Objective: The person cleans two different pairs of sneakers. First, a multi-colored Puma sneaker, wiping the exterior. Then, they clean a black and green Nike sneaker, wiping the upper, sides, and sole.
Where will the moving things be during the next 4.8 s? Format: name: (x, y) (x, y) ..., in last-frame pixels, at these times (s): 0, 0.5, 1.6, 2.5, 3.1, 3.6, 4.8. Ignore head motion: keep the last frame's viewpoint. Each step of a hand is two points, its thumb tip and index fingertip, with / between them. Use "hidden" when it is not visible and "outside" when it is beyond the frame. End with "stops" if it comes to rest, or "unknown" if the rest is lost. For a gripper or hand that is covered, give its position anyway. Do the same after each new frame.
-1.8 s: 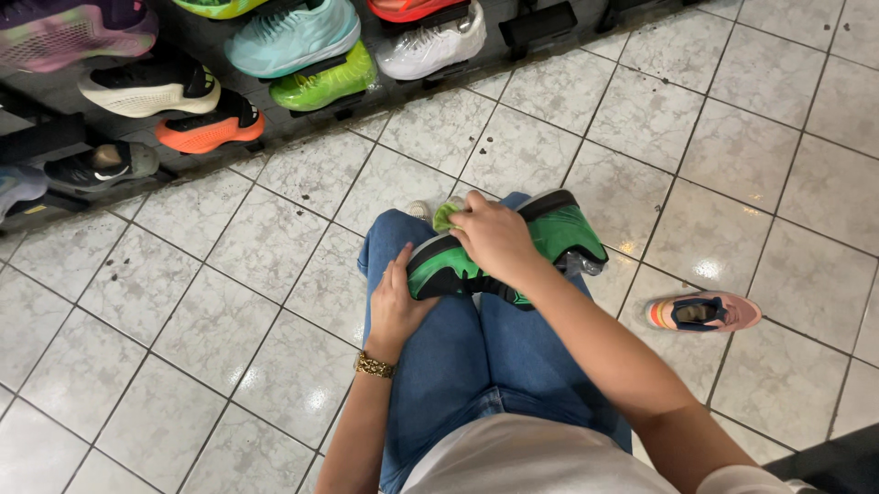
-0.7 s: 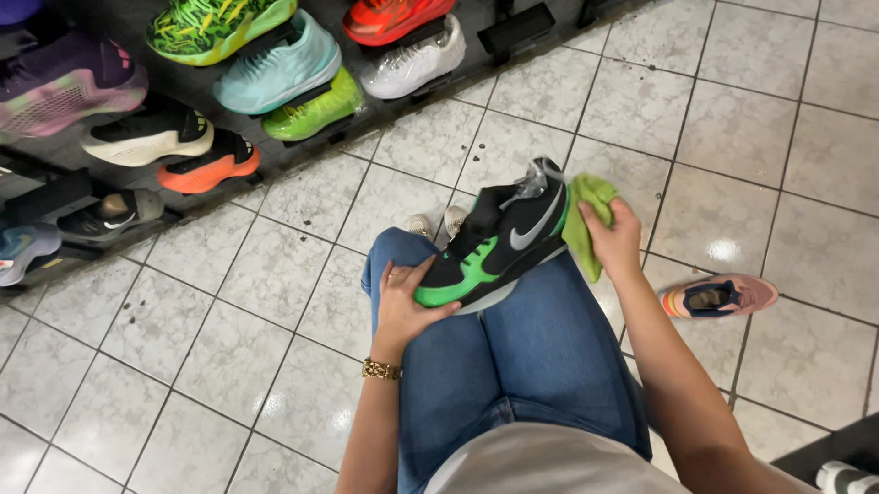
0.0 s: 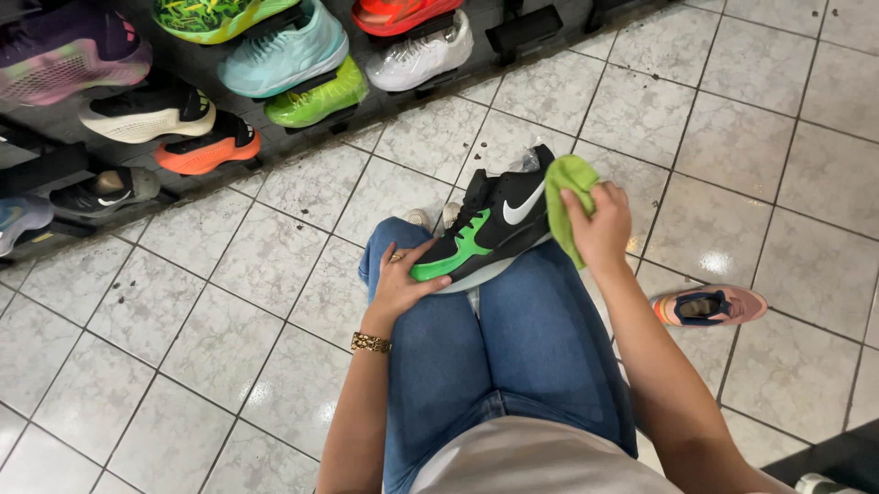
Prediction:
black and green Nike sneaker: (488, 226) (506, 223) (472, 218) (485, 236) (516, 249) (506, 251) (498, 259)
lime green cleaning cloth: (567, 199) (411, 284) (396, 234) (589, 182) (438, 226) (511, 311) (440, 229)
left hand: (453, 290)/(437, 242) (448, 305)/(434, 247) (341, 253)/(397, 239) (432, 299)/(427, 257) (451, 326)/(393, 240) (446, 314)/(422, 250) (443, 291)/(428, 286)
right hand: (551, 199)/(573, 203) (428, 294)/(425, 285) (394, 249)/(404, 246) (589, 176)/(599, 180) (450, 240)/(443, 232) (498, 300)/(489, 291) (458, 237)/(444, 240)

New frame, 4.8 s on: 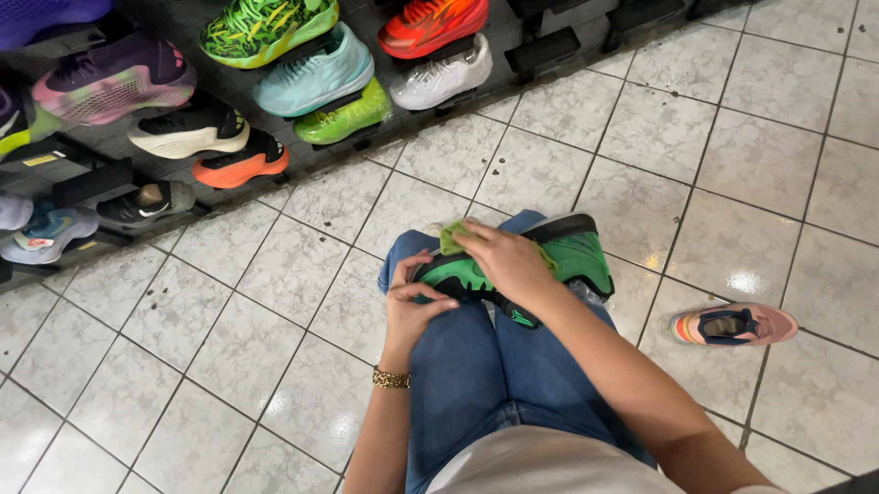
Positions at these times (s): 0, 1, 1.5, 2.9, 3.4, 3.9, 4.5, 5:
black and green Nike sneaker: (514, 268) (512, 261) (485, 262) (481, 241) (494, 250) (484, 247) (482, 251) (494, 231)
lime green cleaning cloth: (457, 237) (605, 296) (552, 189) (607, 217) (560, 225) (548, 213) (525, 246) (427, 281)
left hand: (460, 299)/(445, 294) (428, 262)/(422, 251) (443, 329)/(399, 259) (411, 259)/(409, 274) (457, 300)/(442, 254) (395, 245)/(442, 250) (393, 239)/(437, 253) (402, 223)/(432, 249)
right hand: (474, 245)/(461, 248) (593, 236)/(584, 223) (555, 207)/(551, 189) (611, 197)/(611, 178) (564, 221)/(575, 203) (550, 219)/(538, 203) (532, 243)/(512, 247) (458, 276)/(437, 293)

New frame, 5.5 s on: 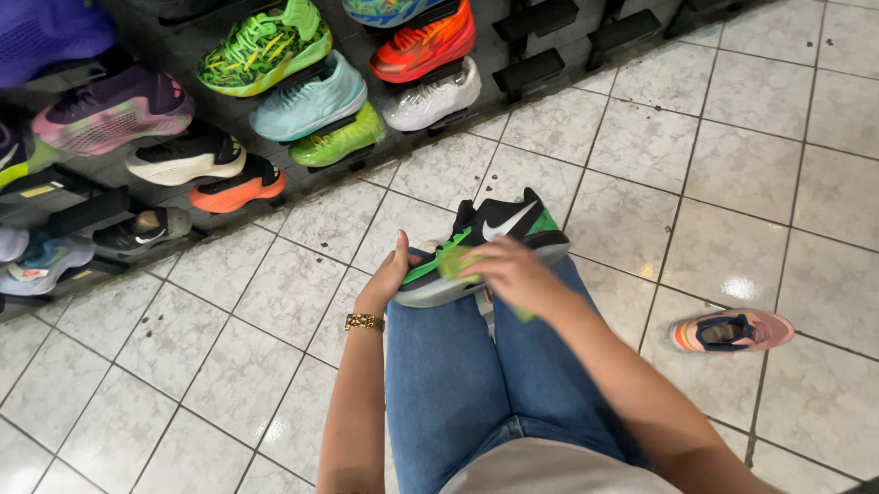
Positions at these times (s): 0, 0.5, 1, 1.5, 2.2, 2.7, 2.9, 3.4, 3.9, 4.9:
black and green Nike sneaker: (483, 247) (469, 252) (487, 250) (497, 251) (477, 257) (482, 261) (495, 251) (484, 259) (496, 261) (500, 292)
lime green cleaning cloth: (461, 266) (525, 244) (457, 284) (605, 227) (489, 266) (558, 248) (608, 225) (543, 254) (565, 217) (586, 228)
left hand: (402, 228)/(436, 269) (400, 234)/(435, 269) (397, 231)/(437, 263) (468, 309)/(448, 261) (417, 267)/(410, 281) (449, 296)/(435, 270) (462, 310)/(440, 257) (464, 324)/(436, 263) (462, 334)/(440, 268) (457, 351)/(417, 299)
right hand: (490, 266)/(468, 275) (524, 234)/(503, 226) (480, 284)/(464, 287) (608, 218)/(654, 198) (498, 261)/(489, 246) (562, 237)/(553, 232) (614, 207)/(605, 188) (541, 254)/(540, 247) (572, 239)/(556, 236) (575, 212)/(573, 193)

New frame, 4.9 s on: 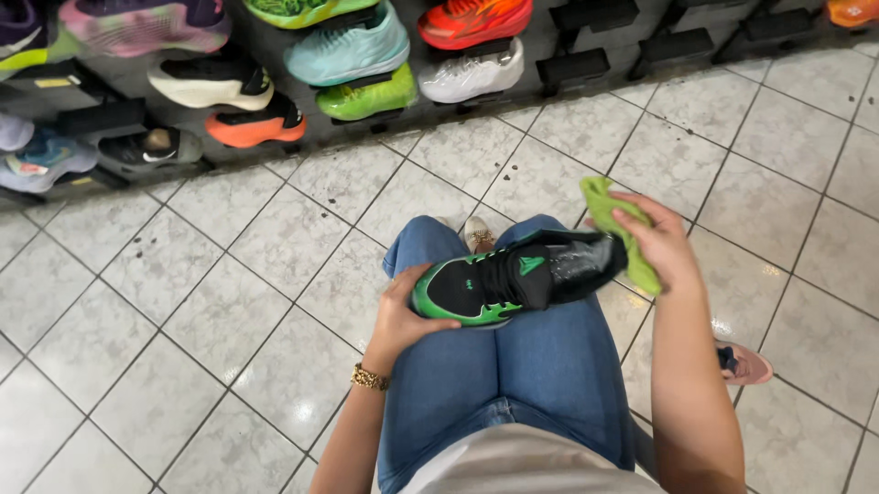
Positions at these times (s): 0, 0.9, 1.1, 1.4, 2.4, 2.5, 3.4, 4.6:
black and green Nike sneaker: (516, 277) (521, 280) (528, 321) (523, 301) (501, 260) (501, 257) (509, 243) (512, 235)
lime green cleaning cloth: (615, 231) (633, 255) (653, 262) (499, 264) (515, 204) (488, 254) (616, 239) (455, 273)
left hand: (462, 326)/(432, 268) (462, 308)/(439, 256) (452, 314)/(441, 270) (442, 317)/(432, 281) (458, 297)/(432, 276) (456, 299)/(439, 269) (449, 261)/(439, 277) (442, 229)/(442, 268)
right hand: (609, 213)/(610, 194) (636, 257)/(618, 232) (648, 254)/(633, 230) (515, 294)/(497, 274) (528, 237)/(508, 228) (503, 254)/(475, 247) (623, 222)/(615, 201) (468, 287)/(446, 281)

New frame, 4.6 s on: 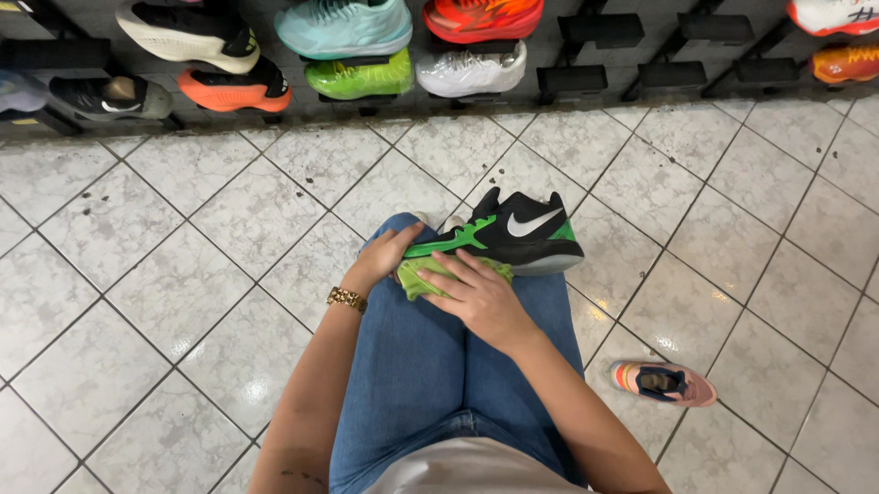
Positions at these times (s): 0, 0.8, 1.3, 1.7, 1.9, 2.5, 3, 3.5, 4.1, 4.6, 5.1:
black and green Nike sneaker: (494, 240) (486, 243) (494, 244) (491, 258) (494, 255) (504, 249) (482, 234) (489, 229) (506, 264) (504, 274) (501, 270)
lime green cleaning cloth: (433, 274) (523, 253) (497, 269) (493, 253) (597, 236) (595, 245) (556, 243) (539, 236) (582, 262) (595, 244) (592, 287)
left hand: (424, 225)/(419, 265) (437, 251)/(426, 264) (435, 260)/(422, 266) (440, 276)/(427, 267) (439, 277)/(426, 268) (453, 242)/(449, 237) (460, 213)/(444, 224) (438, 234)/(440, 231) (453, 288)/(452, 250) (456, 309)/(450, 260) (458, 302)/(412, 253)
right hand: (444, 290)/(422, 281) (548, 281)/(515, 264) (534, 286)/(491, 280) (526, 273)/(490, 266) (597, 265)/(573, 245) (607, 251)/(620, 220) (546, 258)/(557, 229) (549, 261)/(535, 237) (597, 261)/(588, 235) (593, 253)/(597, 226) (575, 272)/(588, 245)

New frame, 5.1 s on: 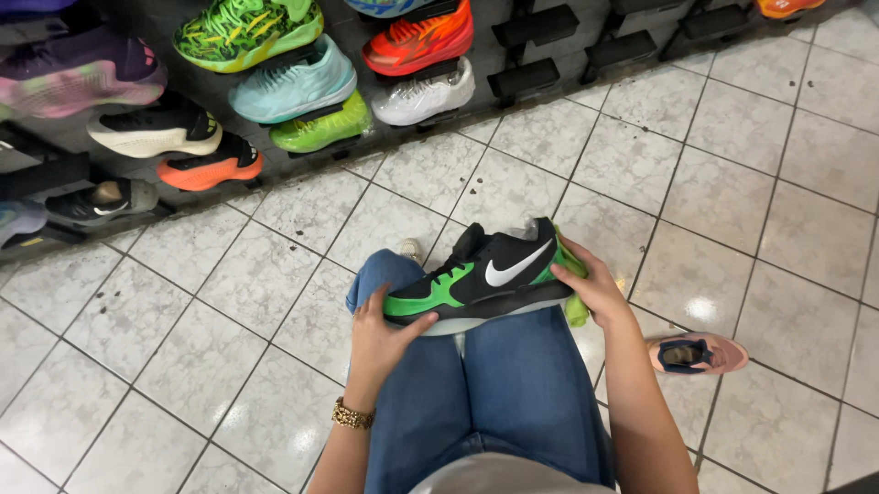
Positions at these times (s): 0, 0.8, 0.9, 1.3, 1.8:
black and green Nike sneaker: (478, 281) (526, 156) (528, 164) (547, 139) (539, 99)
lime green cleaning cloth: (571, 277) (596, 162) (597, 168) (605, 146) (593, 98)
left hand: (440, 323)/(390, 285) (484, 197)/(464, 145) (484, 208)/(465, 158) (509, 179)/(492, 135) (510, 123)/(487, 102)
right hand: (550, 266)/(559, 237) (578, 163)/(598, 124) (578, 175)/(601, 133) (584, 149)/(605, 118) (591, 84)/(609, 62)

